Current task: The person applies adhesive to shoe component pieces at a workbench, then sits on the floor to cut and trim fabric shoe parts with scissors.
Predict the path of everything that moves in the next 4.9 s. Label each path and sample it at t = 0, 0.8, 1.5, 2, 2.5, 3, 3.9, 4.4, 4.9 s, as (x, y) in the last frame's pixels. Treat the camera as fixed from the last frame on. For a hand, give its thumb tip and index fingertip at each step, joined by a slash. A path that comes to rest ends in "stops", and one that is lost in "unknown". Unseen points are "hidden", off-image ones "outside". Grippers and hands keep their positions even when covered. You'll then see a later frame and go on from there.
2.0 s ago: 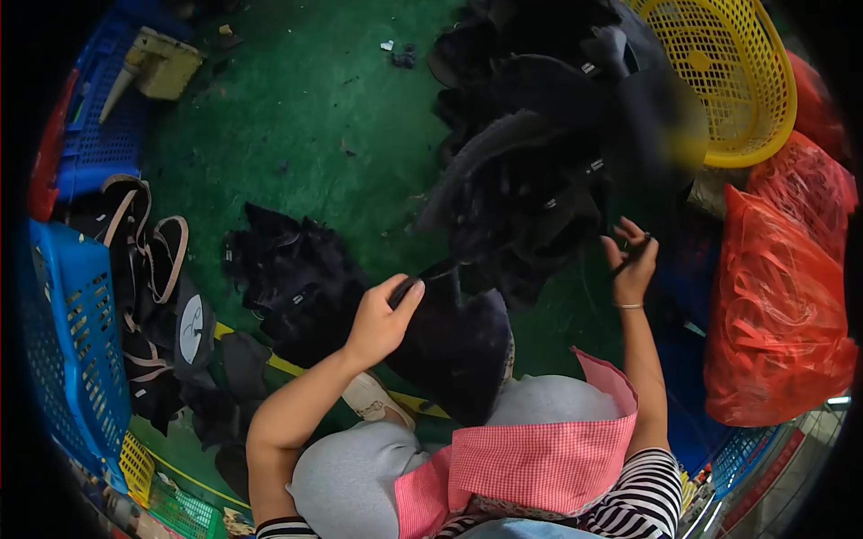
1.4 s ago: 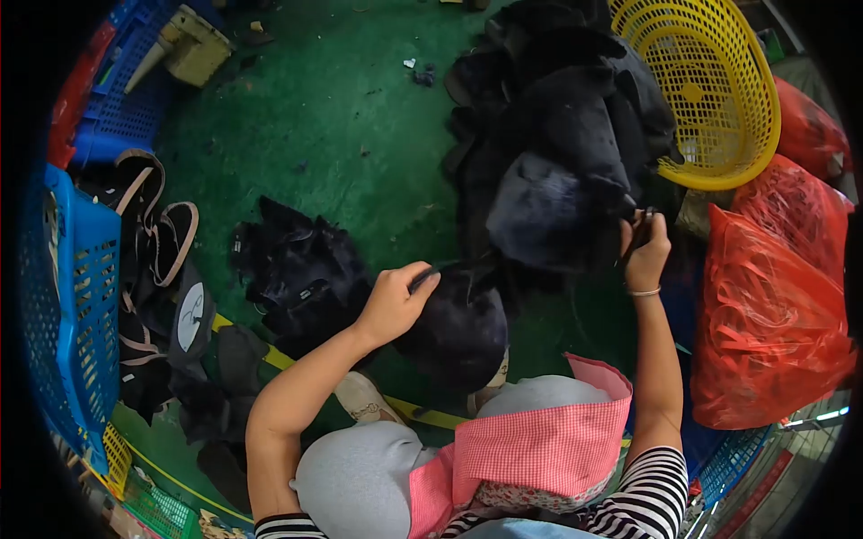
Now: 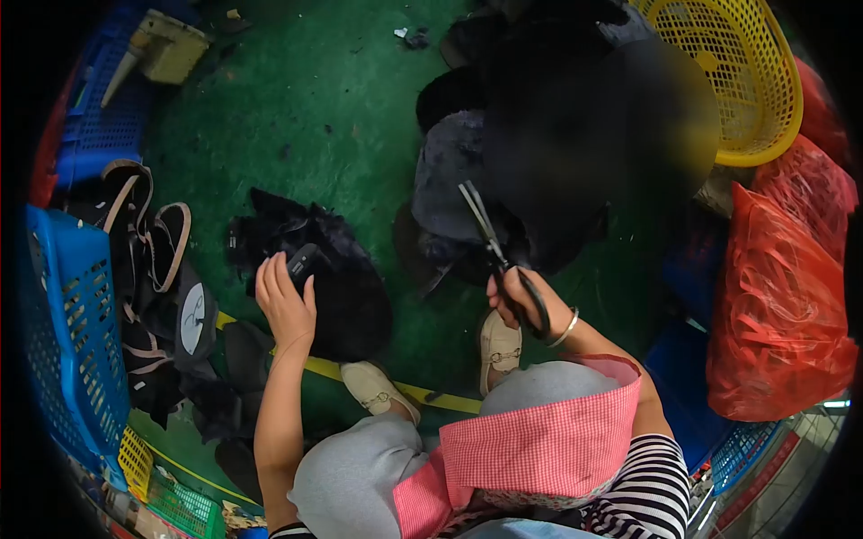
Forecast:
black-handled scissors: (500, 264) (552, 216) (515, 230) (513, 245) (490, 307) (465, 289) (516, 294) (527, 321) (521, 310)
dark furry fabric piece: (337, 299) (326, 279) (326, 279) (326, 279) (326, 279) hidden hidden hidden hidden
dark furry fabric piece: hidden (432, 176) (424, 200) (446, 297) (401, 310) (329, 282) (257, 245) stops
dark furry fabric piece: hidden hidden hidden hidden hidden hidden (455, 321) (428, 297) (435, 304)
left hand: (308, 274)/(291, 254) (461, 205)/(468, 198) (446, 230)/(449, 217) (443, 288)/(431, 287) (390, 303)/(398, 295) (306, 296)/(269, 283) (457, 283)/(443, 253) (413, 289)/(403, 272) (418, 297)/(417, 276)
right hand: (503, 267)/(498, 296) (554, 230)/(574, 250) (515, 253)/(531, 243) (508, 262)/(521, 262) (490, 317)/(499, 335) (456, 309)/(485, 303) (486, 349)/(478, 320) (516, 338)/(518, 332) (516, 327)/(532, 328)

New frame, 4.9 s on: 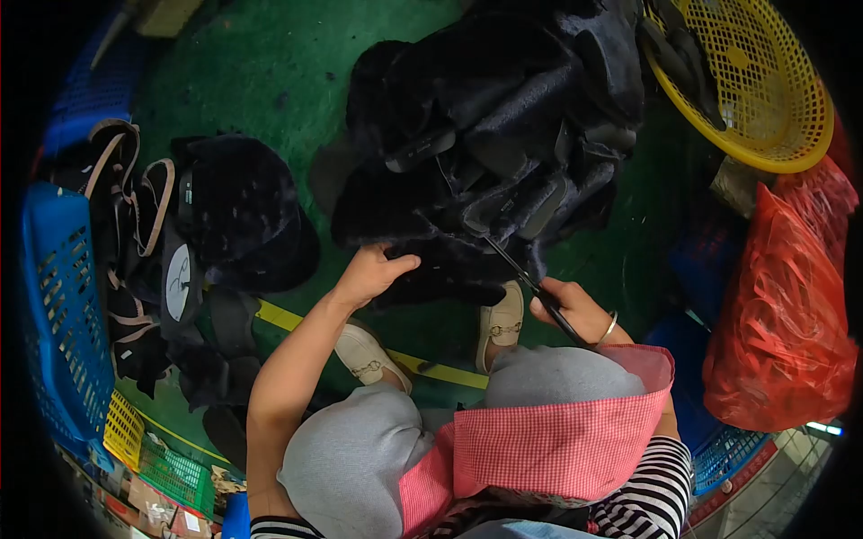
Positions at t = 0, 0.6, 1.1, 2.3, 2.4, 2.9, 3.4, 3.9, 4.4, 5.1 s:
black-handled scissors: (531, 286) (521, 279) (505, 282) (492, 294) (500, 290) (561, 224) (487, 121) (469, 272) (500, 258) (527, 232)
dark furry fabric piece: (438, 272) (434, 292) (434, 285) (307, 302) (249, 257) (247, 242) (247, 242) (247, 242) hidden hidden
dark furry fabric piece: hidden hidden hidden hidden hidden (486, 263) (398, 294) (407, 299) (248, 246) (248, 261)
dark furry fabric piece: hidden hidden hidden hidden hidden hidden (505, 217) (505, 217) (505, 217) (484, 270)
left hand: (419, 264)/(419, 240) (415, 271)/(409, 262) (409, 274)/(399, 266) (278, 299)/(269, 285) (219, 257)/(210, 253) (473, 262)/(483, 232) (401, 257)/(394, 246) (411, 267)/(405, 257) (212, 226)/(200, 201) (458, 293)/(450, 287)
right hand: (525, 304)/(541, 306) (507, 288)/(526, 294) (493, 296)/(521, 292) (493, 318)/(518, 304) (501, 320)/(525, 307) (519, 256)/(529, 251) (515, 134)/(521, 115) (459, 294)/(488, 285) (499, 276)/(522, 252) (523, 250)/(544, 249)

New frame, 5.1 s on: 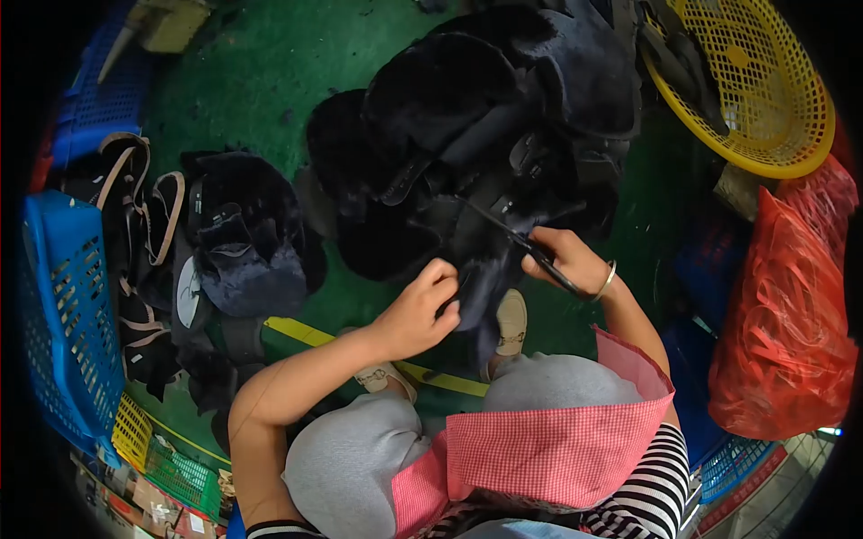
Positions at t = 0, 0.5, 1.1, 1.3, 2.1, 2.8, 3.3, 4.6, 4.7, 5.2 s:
black-handled scissors: (523, 244) (546, 188) hidden hidden hidden hidden (566, 157) (584, 262) (572, 260) (599, 269)
dark furry fabric piece: (479, 283) (270, 251) (269, 255) (269, 255) (269, 255) (269, 255) (269, 255) (269, 255) (269, 255) hidden
dark furry fabric piece: hidden hidden hidden hidden hidden hidden hidden (517, 254) (513, 262) (289, 273)
left hand: (454, 305)/(447, 299) (218, 246)/(202, 215) (361, 510)/(360, 502) outside unknown
right hand: (518, 263)/(541, 261) (526, 202)/(553, 198) (670, 266)/(688, 263) (734, 391)/(749, 370) outside unknown

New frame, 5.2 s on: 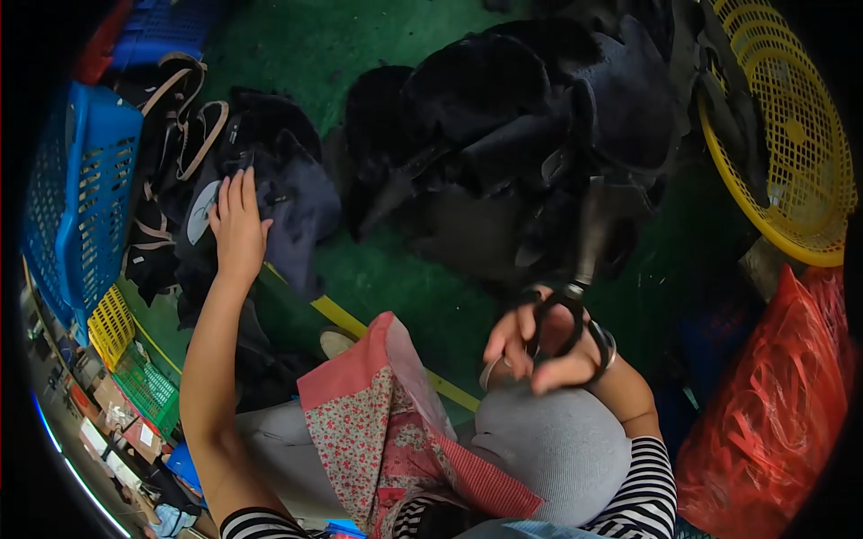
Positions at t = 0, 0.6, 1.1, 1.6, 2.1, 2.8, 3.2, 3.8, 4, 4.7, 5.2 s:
black-handled scissors: (576, 288) (663, 393) (617, 299) (622, 276) (610, 263) (576, 263) (521, 298) (472, 282) (520, 251) (497, 264) (453, 286)
dark furry fabric piece: hidden hidden hidden hidden hidden (519, 258) (465, 274) (399, 302) (290, 199) (287, 223) (287, 223)
dark furry fabric piece: hidden hidden hidden hidden hidden hidden hidden hidden hidden (435, 312) (416, 316)
dark furry fabric piece: hidden hidden hidden hidden hidden hidden (475, 105) (475, 105) (475, 105) (461, 168) (444, 192)
left hand: (269, 211)/(263, 177) (466, 322)/(473, 283) (475, 329)/(479, 294) (387, 481)/(589, 298) (153, 456)/(192, 471) (528, 256)/(513, 243) (462, 270)/(444, 265) (371, 280)/(367, 261) (262, 205)/(257, 181) (423, 291)/(437, 260) (407, 315)/(409, 298)
right hand: (534, 387)/(530, 338) (573, 524)/(582, 471) (542, 453)/(561, 383) (532, 453)/(536, 400) (539, 326)/(566, 298) (539, 270)/(558, 260) (514, 332)/(536, 313) (472, 317)/(503, 291) (506, 286)/(544, 272) (477, 279)/(517, 278) (441, 299)/(449, 295)

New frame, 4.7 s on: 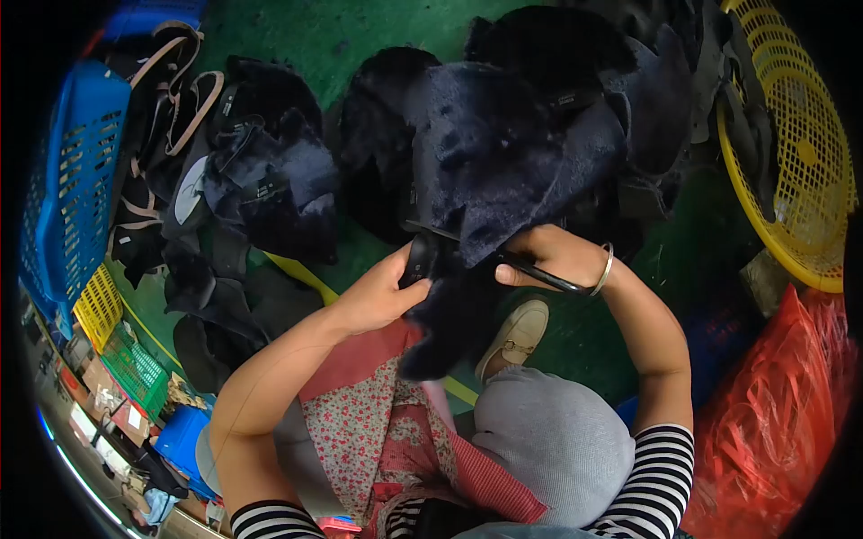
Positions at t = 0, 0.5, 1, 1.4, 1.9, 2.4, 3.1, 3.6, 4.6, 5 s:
black-handled scissors: (512, 261) (465, 281) (423, 292) (503, 245) (419, 206) (437, 297) (372, 294) (407, 295) (433, 142) (419, 184)
dark furry fabric piece: (445, 310) (422, 311) (285, 224) (257, 215) (233, 215) (233, 215) (233, 215) hidden hidden hidden
dark furry fabric piece: (483, 155) (460, 180) (445, 172) (445, 172) (403, 234) (363, 300) (358, 316) (249, 223) hidden hidden
dark furry fabric piece: hidden hidden hidden hidden hidden (385, 186) (362, 201) (338, 199) (266, 227) (227, 241)
dark furry fabric piece: hidden hidden hidden hidden hidden hidden hidden hidden (392, 190) (416, 225)
left hand: (432, 286)/(447, 253) (411, 309)/(413, 291) (260, 218)/(254, 211) (228, 203)/(219, 190) (363, 267)/(370, 253) (358, 292)/(357, 274) (362, 333)/(361, 312) (227, 201)/(200, 186) (244, 212)/(240, 195) (395, 278)/(380, 194)
right hand: (493, 277)/(530, 275) (453, 298)/(458, 289) (416, 318)/(452, 304) (455, 287)/(501, 261) (412, 236)/(421, 206) (434, 324)/(467, 313) (356, 314)/(392, 289) (406, 334)/(436, 295) (443, 169)/(460, 149) (408, 238)/(423, 213)

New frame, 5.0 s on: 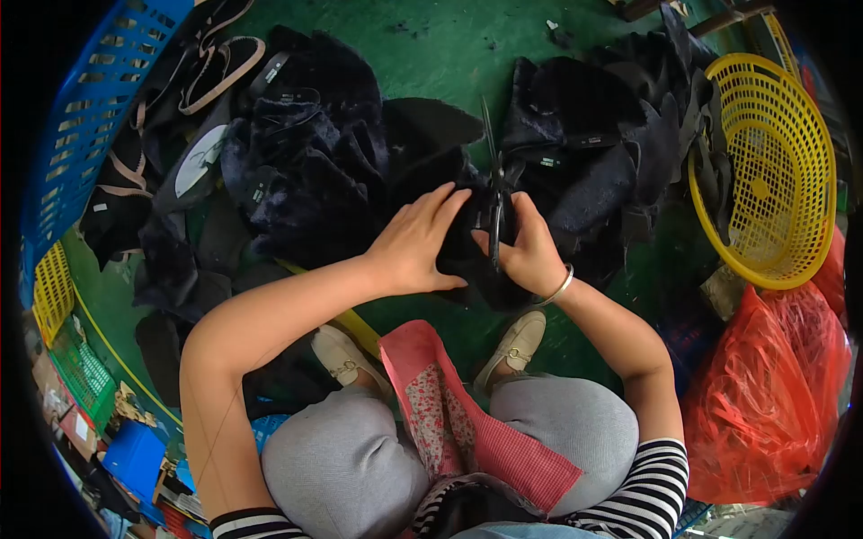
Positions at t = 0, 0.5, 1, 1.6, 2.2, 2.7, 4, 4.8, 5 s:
black-handled scissors: (496, 189) (487, 231) (503, 257) (536, 215) (529, 184) (544, 197) (467, 134) (494, 223) (507, 247)
dark furry fabric piece: (465, 229) (428, 304) (464, 318) (459, 267) (466, 267) (412, 262) (316, 205) (292, 164) (292, 164)
dark furry fabric piece: hidden hidden hidden hidden hidden hidden (451, 53) (454, 130) (445, 147)
left hand: (456, 273)/(463, 190) (421, 274)/(416, 262) (470, 275)/(469, 255) (475, 196)/(498, 175) (475, 216)/(473, 211) (458, 303)/(439, 269) (293, 196)/(283, 161) (410, 170)/(425, 128) (463, 211)/(531, 179)
right hand: (478, 235)/(496, 214) (481, 260)/(497, 240) (492, 280)/(506, 264) (518, 208)/(545, 236) (513, 190)/(538, 178) (525, 221)/(535, 210) (468, 156)/(492, 150) (519, 233)/(513, 215) (532, 248)/(524, 232)

